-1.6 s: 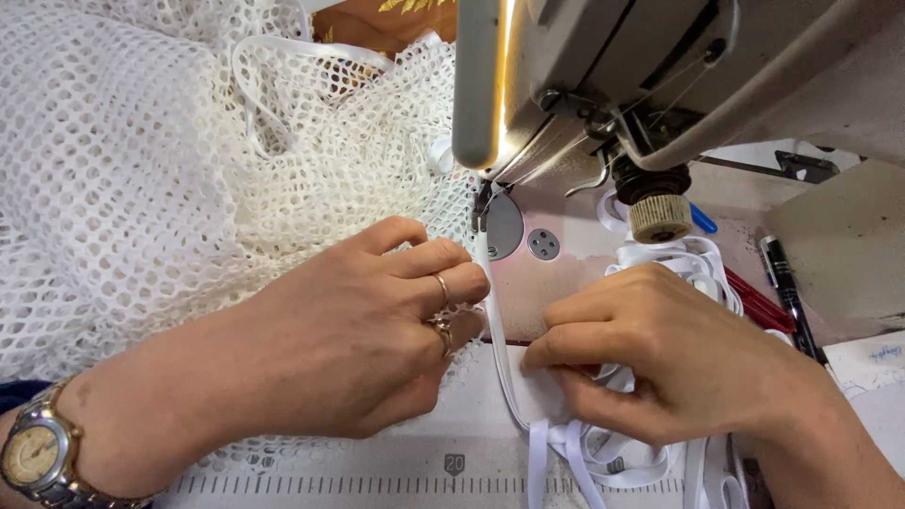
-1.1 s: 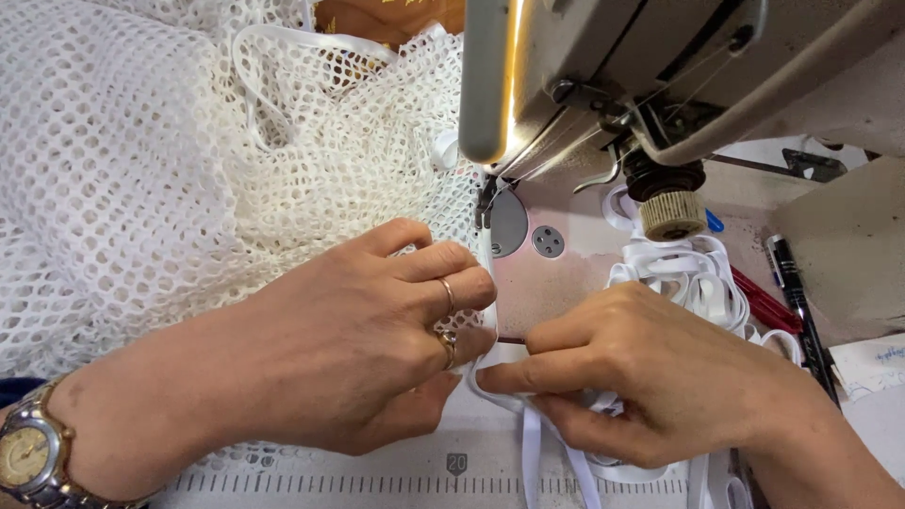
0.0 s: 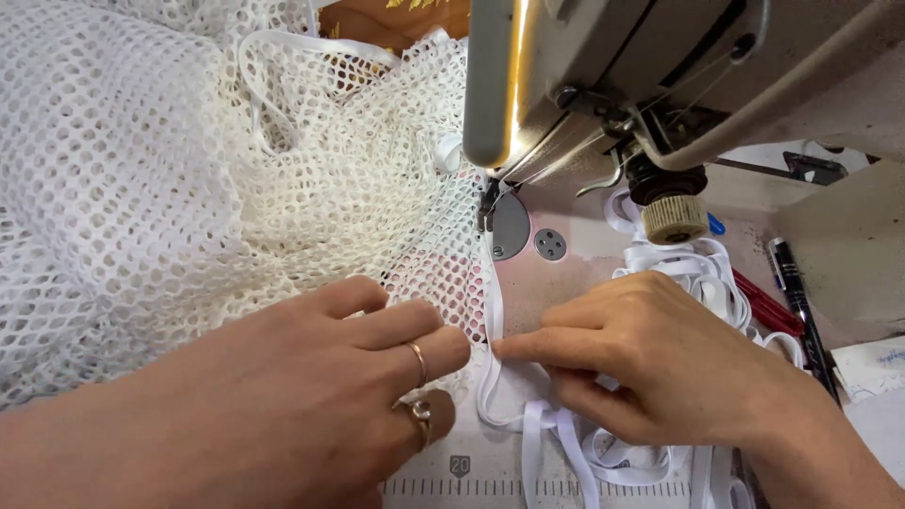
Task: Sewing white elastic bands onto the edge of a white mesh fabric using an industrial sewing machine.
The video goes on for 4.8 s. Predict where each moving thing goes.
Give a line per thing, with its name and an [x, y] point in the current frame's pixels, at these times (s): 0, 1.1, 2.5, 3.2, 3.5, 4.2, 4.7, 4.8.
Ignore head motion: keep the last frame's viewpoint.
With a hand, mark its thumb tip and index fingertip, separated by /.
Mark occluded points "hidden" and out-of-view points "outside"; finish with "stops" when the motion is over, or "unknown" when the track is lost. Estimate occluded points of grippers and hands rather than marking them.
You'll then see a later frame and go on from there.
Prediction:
white mesh fabric: [247, 205] [255, 204] [263, 209] [264, 214] [263, 214] [260, 212] [255, 206] [256, 206]
left hand: [396, 467]/[411, 408] [444, 386]/[466, 309] [457, 416]/[453, 342] [468, 376]/[449, 338] [484, 372]/[452, 348] [489, 374]/[462, 338] [487, 370]/[474, 319] [490, 376]/[456, 350]

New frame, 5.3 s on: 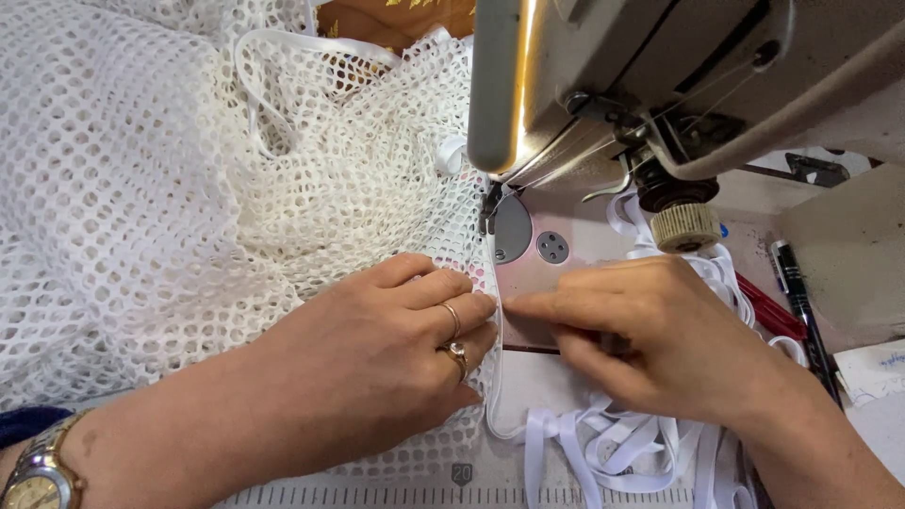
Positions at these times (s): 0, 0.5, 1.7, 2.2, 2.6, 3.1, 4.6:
white mesh fabric: [252, 209] [253, 209] [248, 205] [254, 207] [258, 210] [257, 205] [228, 185]
white elastic band: [498, 332] [493, 334] [490, 281] [492, 282] [495, 287] [496, 290] [500, 343]
left hand: [484, 394]/[481, 331] [476, 405]/[466, 333] [484, 394]/[486, 318] [483, 384]/[486, 317] [481, 385]/[493, 307] [482, 366]/[494, 296] [411, 432]/[375, 367]
right hand: [562, 325]/[510, 315] [551, 334]/[494, 321] [540, 284]/[498, 251] [531, 280]/[491, 248] [531, 287]/[494, 257] [526, 280]/[493, 247] [552, 331]/[508, 339]

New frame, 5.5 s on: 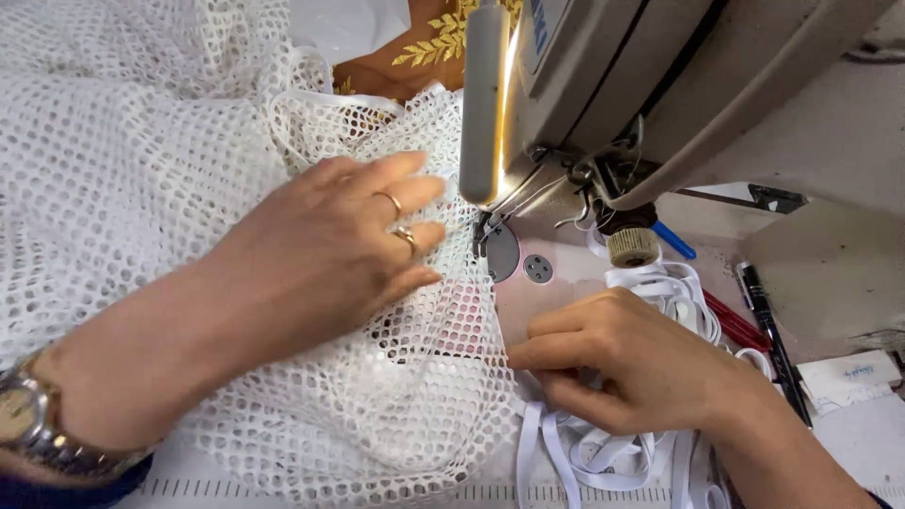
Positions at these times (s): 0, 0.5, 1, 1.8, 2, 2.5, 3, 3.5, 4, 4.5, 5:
white mesh fabric: [233, 219] [179, 207] [234, 234] [257, 250] [259, 249] [265, 250] stops
white elastic band: [506, 361] [504, 349] [498, 348] [497, 357] [496, 355] [494, 355] [492, 355] [492, 346] stops
left hand: [430, 288]/[421, 246] [376, 251]/[288, 252] [433, 443]/[418, 427] [442, 407]/[462, 327] [441, 409]/[468, 313] [453, 394]/[479, 312] [452, 361]/[462, 338] [474, 350]/[465, 342] [488, 352]/[456, 348] [488, 350]/[455, 349] [452, 349]/[461, 335]
right hand: [540, 370]/[517, 382] [537, 374]/[506, 379] [529, 374]/[492, 373] [539, 386]/[494, 390] [526, 384]/[495, 390] [528, 386]/[492, 389] [526, 385]/[494, 390] [523, 346]/[484, 343] [540, 351]/[501, 348] stops

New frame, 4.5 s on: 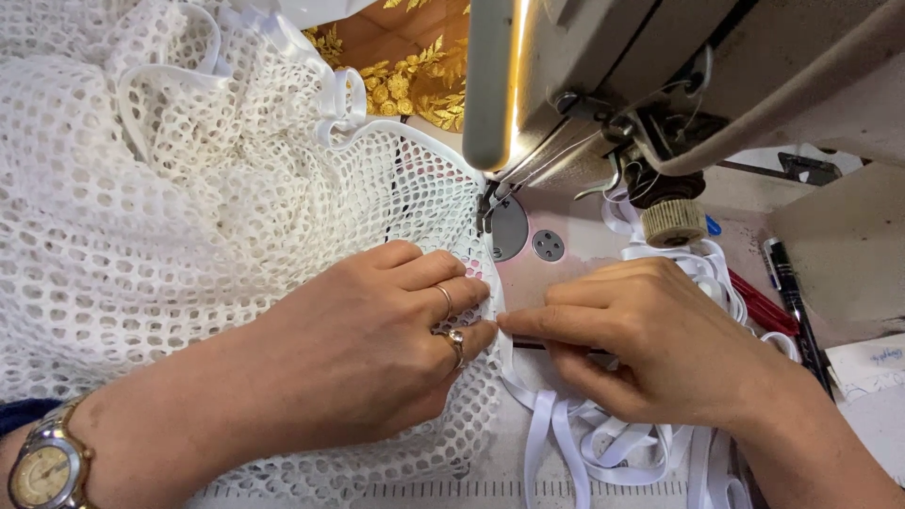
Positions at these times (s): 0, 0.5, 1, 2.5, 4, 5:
white elastic band: [503, 336] [503, 335] [501, 333] [489, 277] [495, 292] [544, 380]
left hand: [495, 341]/[457, 338] [454, 338]/[464, 322] [452, 352]/[476, 324] [451, 345]/[469, 305] [450, 334]/[472, 293] [496, 351]/[530, 331]
right hand: [552, 339]/[503, 329] [551, 338]/[504, 333] [560, 328]/[522, 318] [526, 290]/[489, 264] [523, 279]/[494, 251] [583, 413]/[602, 404]

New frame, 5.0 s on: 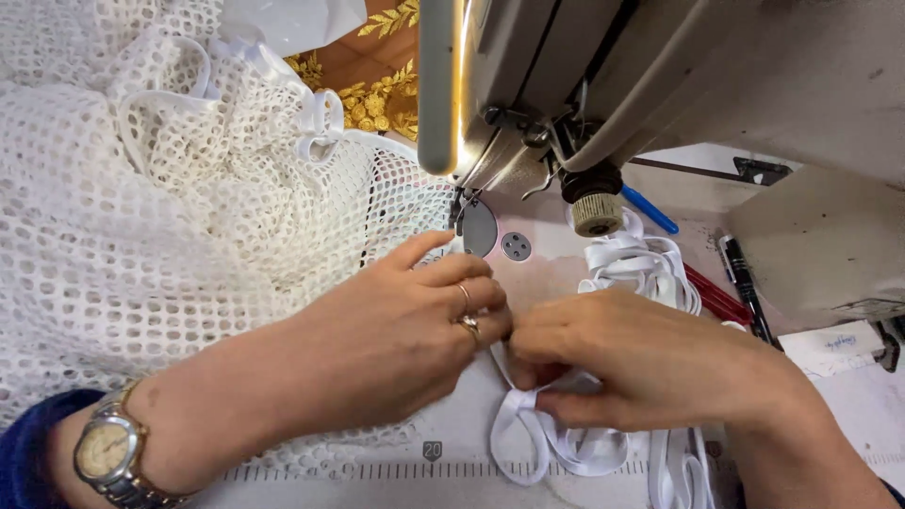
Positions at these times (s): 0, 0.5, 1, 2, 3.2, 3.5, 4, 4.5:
white mesh fabric: [226, 243] [232, 248] [232, 248] [225, 235] stops
white elastic band: [509, 375] [479, 345] [467, 355] [471, 330] [466, 339] [465, 338] [470, 343] [465, 350]
left hand: [464, 349]/[496, 330] outside outside [429, 466]/[411, 386] [452, 397]/[449, 293] [440, 346]/[408, 344] [471, 378]/[446, 336] [325, 480]/[367, 393]
right hand: [546, 404]/[560, 394] [595, 304]/[625, 332] [504, 314]/[487, 316] [513, 333]/[478, 331] [491, 359]/[472, 355] [497, 358]/[473, 354] [494, 366]/[514, 370] [492, 366]/[488, 362]

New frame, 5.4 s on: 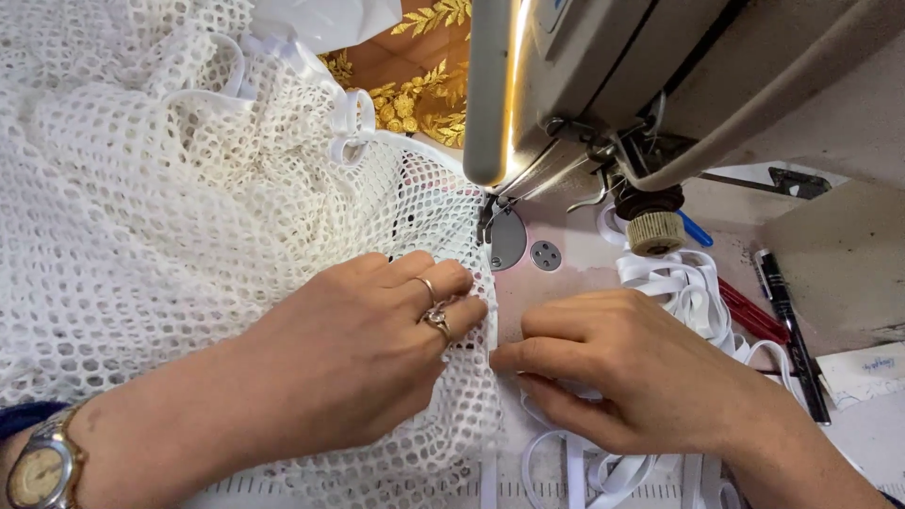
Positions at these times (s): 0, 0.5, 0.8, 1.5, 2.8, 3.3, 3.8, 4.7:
white elastic band: [492, 351] [491, 349] [489, 336] [489, 323] [488, 316] [490, 307] stops
left hand: [432, 358]/[453, 335] [430, 359]/[458, 340] [433, 354]/[461, 336] [464, 351]/[465, 323] [442, 333]/[458, 328] [440, 338]/[469, 313] [444, 359]/[467, 317] [441, 349]/[460, 314]
right hand: [517, 378]/[499, 373] [516, 380]/[496, 370] [520, 382]/[498, 371] [513, 390]/[505, 366] [510, 355]/[489, 336] [509, 360]/[494, 339] [520, 310]/[496, 296] [501, 293]/[506, 306]

